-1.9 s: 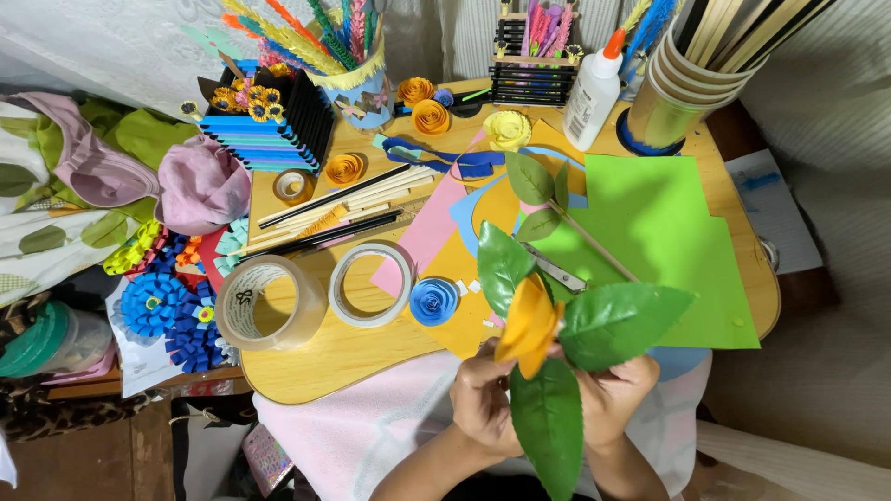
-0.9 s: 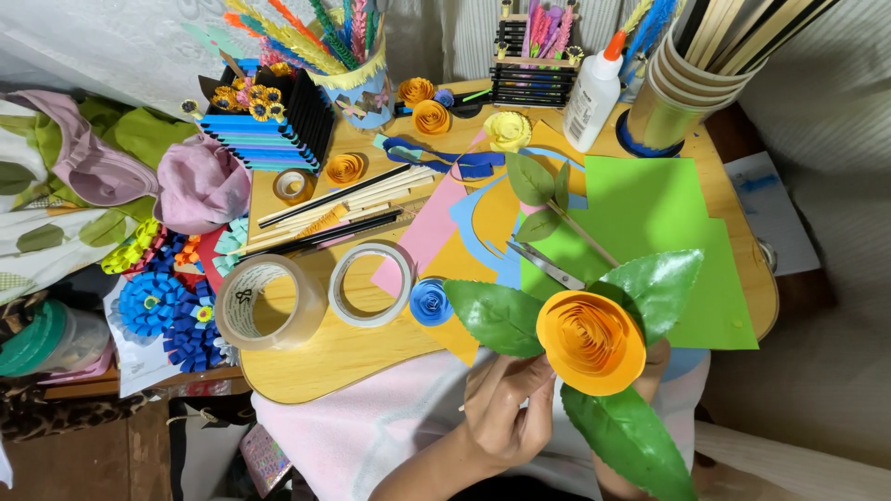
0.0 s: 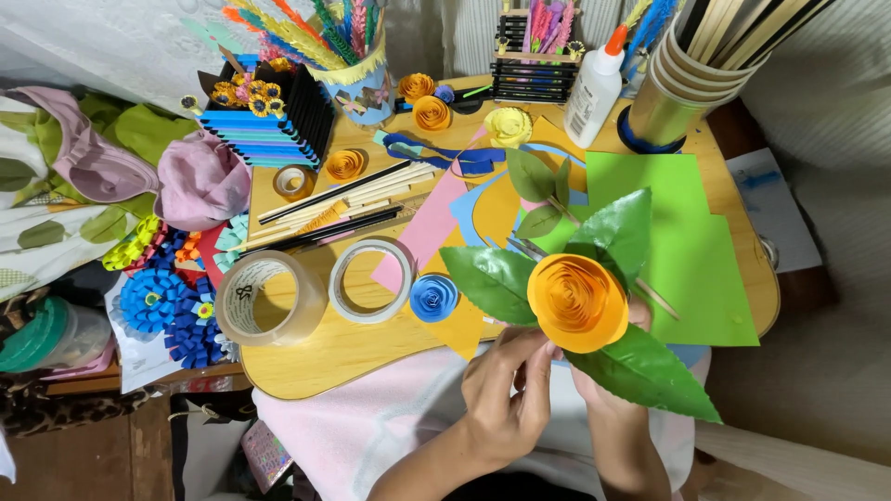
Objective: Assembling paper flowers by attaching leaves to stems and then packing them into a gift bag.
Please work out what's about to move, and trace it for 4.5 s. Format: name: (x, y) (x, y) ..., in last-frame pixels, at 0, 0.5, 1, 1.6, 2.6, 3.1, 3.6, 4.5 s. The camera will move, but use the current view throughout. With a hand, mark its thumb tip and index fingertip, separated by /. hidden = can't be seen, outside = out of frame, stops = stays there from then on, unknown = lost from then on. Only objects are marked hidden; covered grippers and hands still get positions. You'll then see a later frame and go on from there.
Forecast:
orange paper rose with green leaves: (578, 302) (546, 279) (547, 298) (548, 342) (562, 385) (538, 411) (541, 427) (502, 266)
wooden stem stick: (497, 389) (512, 357) (536, 339) hidden (432, 387) (381, 389) (385, 393) (491, 315)
left hand: (544, 349)/(547, 343) (534, 343)/(545, 341) (528, 351)/(527, 346) (520, 385)/(518, 368) (515, 420)/(507, 398) (479, 413)/(476, 416) (480, 424)/(476, 429) (481, 319)/(486, 316)
right hand: (570, 312)/(576, 309) (552, 325)/(568, 316) (545, 344)/(570, 344) (587, 372)/(602, 392) (664, 333)/(692, 334) (557, 416)/(548, 420) (549, 429)/(545, 425) (655, 350)/(679, 294)

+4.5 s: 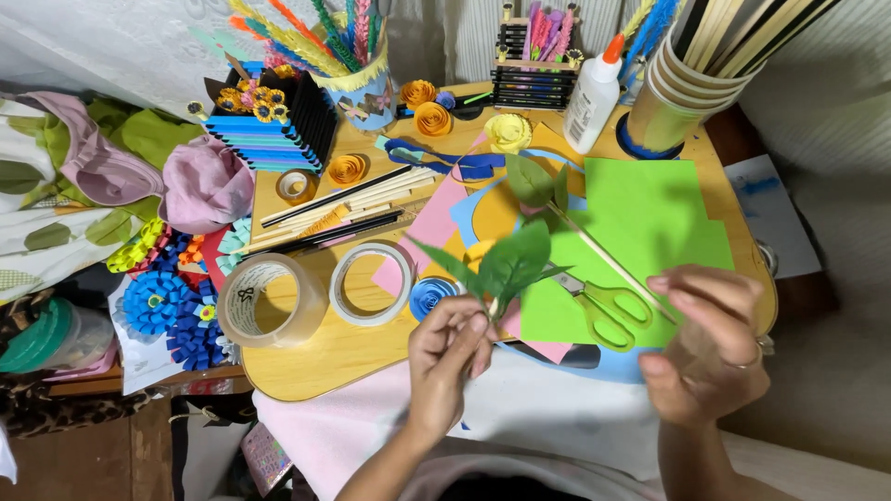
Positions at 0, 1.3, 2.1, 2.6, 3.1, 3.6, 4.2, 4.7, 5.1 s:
orange paper rose with green leaves: (501, 269) (537, 307) (545, 313) (532, 259) (546, 259) (546, 280) (541, 310) (531, 301) (478, 307)
wooden stem stick: (490, 317) (535, 343) (520, 339) (511, 337) (521, 347) (518, 347) (524, 357) (523, 355) (489, 358)
left hand: (480, 322)/(485, 318) (525, 356)/(531, 353) (527, 353)/(531, 338) (512, 308)/(521, 289) (526, 314)/(527, 298) (516, 313)/(532, 322) (513, 324)/(514, 305) (530, 331)/(520, 302) (485, 329)/(486, 335)
right hand: (652, 353)/(675, 298) (547, 342)/(558, 337) (546, 345)/(557, 343) (551, 339)/(548, 330) (518, 367)/(521, 353) (514, 368)/(519, 355) (516, 370)/(532, 360) (516, 363)/(526, 356) (487, 379)/(495, 371)

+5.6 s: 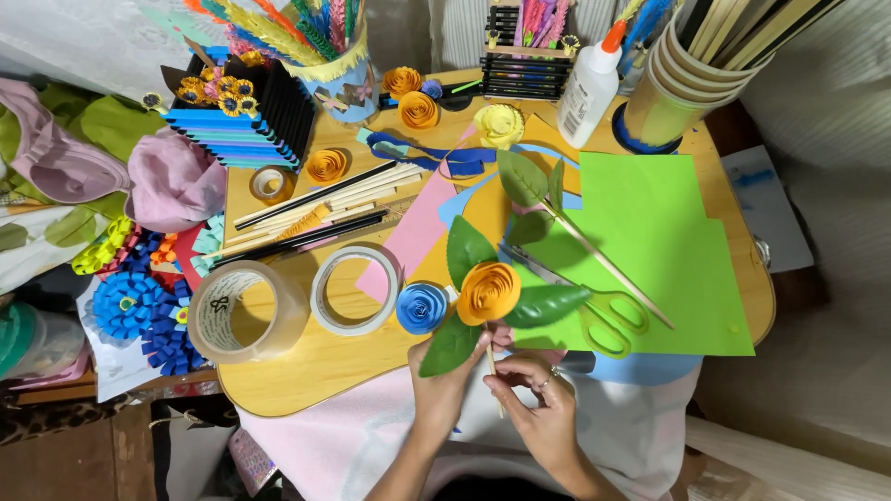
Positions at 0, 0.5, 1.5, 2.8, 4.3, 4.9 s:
orange paper rose with green leaves: (489, 292) (493, 294) (497, 305) (451, 285) (449, 286) (506, 314)
wooden stem stick: (491, 365) (485, 375) (476, 370) (472, 375) (473, 378) (506, 402)
pink paper rose on leafy stem: (555, 213) (555, 213) (549, 215) (617, 270) (624, 232) (602, 223)
left hand: (493, 336)/(497, 333) (482, 343)/(493, 328) (482, 351)/(478, 332) (464, 335)/(477, 320) (462, 338)/(476, 326) (503, 364)/(515, 353)
right hand: (490, 383)/(498, 367) (575, 363)/(569, 357) (611, 291)/(615, 273) (607, 364)/(588, 363) (668, 330)/(671, 312) (566, 366)/(561, 328)

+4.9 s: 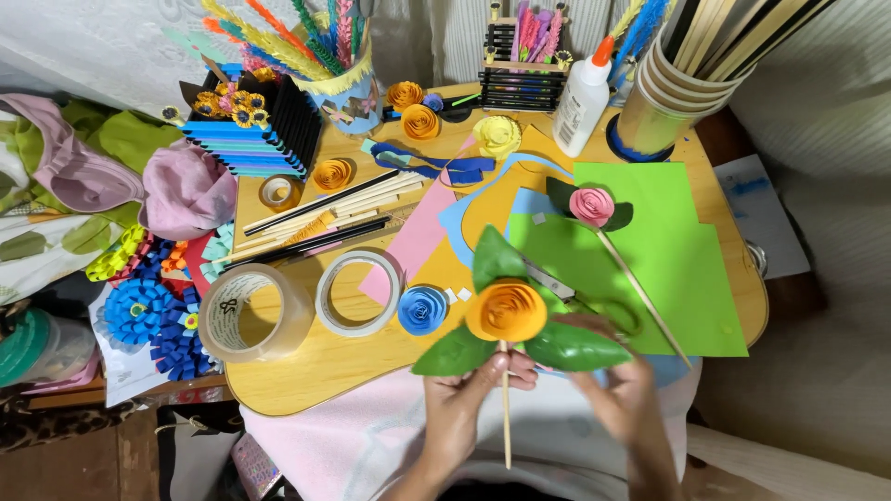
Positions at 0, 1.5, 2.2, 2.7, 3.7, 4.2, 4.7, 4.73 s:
orange paper rose with green leaves: (505, 312) (532, 325) (548, 346) (539, 322) (622, 328) (562, 344) (550, 334) (547, 334)
wooden stem stick: (505, 397) (516, 396) (512, 358) (484, 351) (452, 372) (441, 374) (469, 366) (469, 366)
left hand: (502, 359)/(514, 350) (515, 362)/(529, 349) (511, 368)/(518, 359) (494, 350)/(499, 335) (491, 365)/(495, 346) (487, 359)/(504, 345) (501, 354)/(501, 331) (502, 354)/(503, 336)
right hand: (564, 362)/(559, 326) (530, 352)/(546, 319) (557, 358)/(548, 299) (602, 298)/(595, 232) (672, 309)/(646, 282) (625, 352)/(608, 341) (580, 372)/(587, 345) (582, 367)/(589, 338)

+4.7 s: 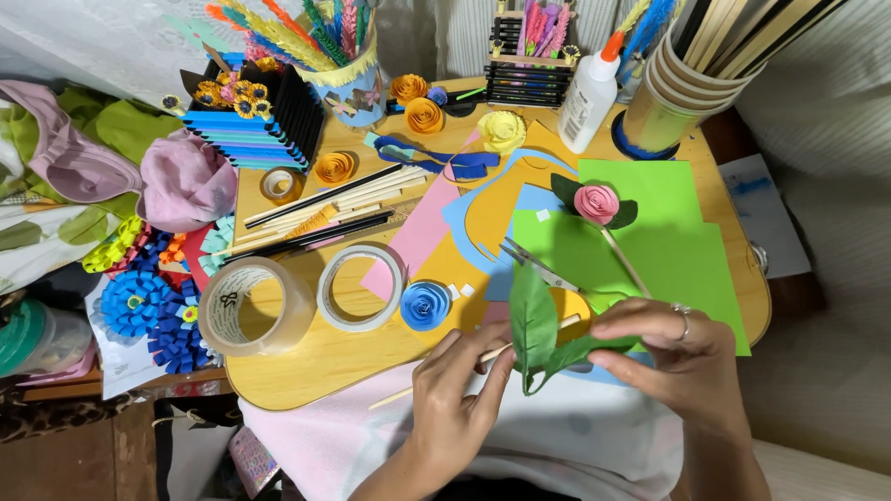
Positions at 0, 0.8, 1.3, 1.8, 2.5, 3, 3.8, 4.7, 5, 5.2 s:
orange paper rose with green leaves: (554, 331) (548, 297) (548, 304) (549, 391) (560, 433) (538, 361) (553, 408) (551, 417) (541, 384) (515, 317)
wooden stem stick: (476, 362) (468, 358) (473, 360) (429, 387) (413, 380) (401, 400) (393, 400) (392, 401) (393, 404) (494, 360)
left hand: (509, 350)/(511, 333) (521, 348)/(520, 328) (520, 344)/(518, 348) (498, 412)/(502, 390) (505, 412)/(505, 415) (499, 388)/(496, 393) (500, 408)/(503, 415) (503, 410)/(499, 422) (491, 404)/(487, 405) (493, 362)/(497, 366)
right hand: (588, 365)/(597, 336) (586, 315)/(590, 294) (572, 336)/(607, 268) (672, 373)/(685, 356) (571, 418)/(548, 403) (573, 383)/(587, 351) (609, 411)/(581, 407) (590, 427)/(579, 420) (573, 444)/(629, 403) (647, 373)/(675, 320)

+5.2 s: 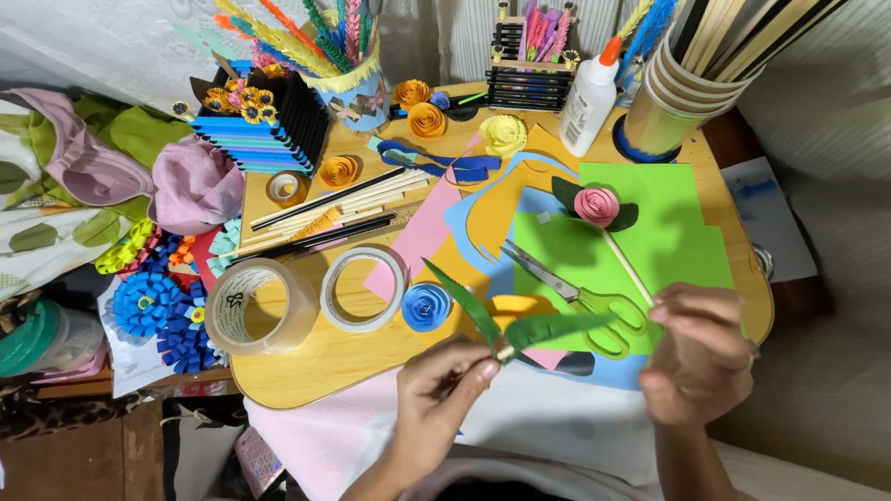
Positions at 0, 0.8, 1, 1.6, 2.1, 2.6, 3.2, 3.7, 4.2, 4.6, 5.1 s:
orange paper rose with green leaves: (515, 320) (526, 259) (521, 272) (520, 290) (536, 306) (555, 275) (539, 288) (513, 276) (511, 287) (507, 303) (505, 308)
wooden stem stick: (494, 362) (511, 344) (518, 327) (530, 323) (519, 357) (508, 387) (510, 366) (512, 359) (504, 365) stops
left hand: (494, 364)/(498, 368) (516, 332)/(522, 306) (520, 336)/(528, 317) (528, 341)/(540, 338) (530, 343)/(520, 329) (523, 331)/(513, 310) (511, 326)/(514, 306) (507, 316)/(493, 352) (505, 320)/(505, 318) (498, 326)/(494, 310) (495, 331)/(483, 300)
right hand: (647, 376)/(675, 323) (526, 377)/(526, 360) (567, 340)/(565, 330) (540, 325)/(546, 320) (544, 333)/(550, 303) (533, 306)/(561, 259) (523, 317)/(535, 306) (518, 312)/(515, 314) (519, 316)/(533, 289) (519, 327)/(527, 315) (556, 369)/(552, 362)

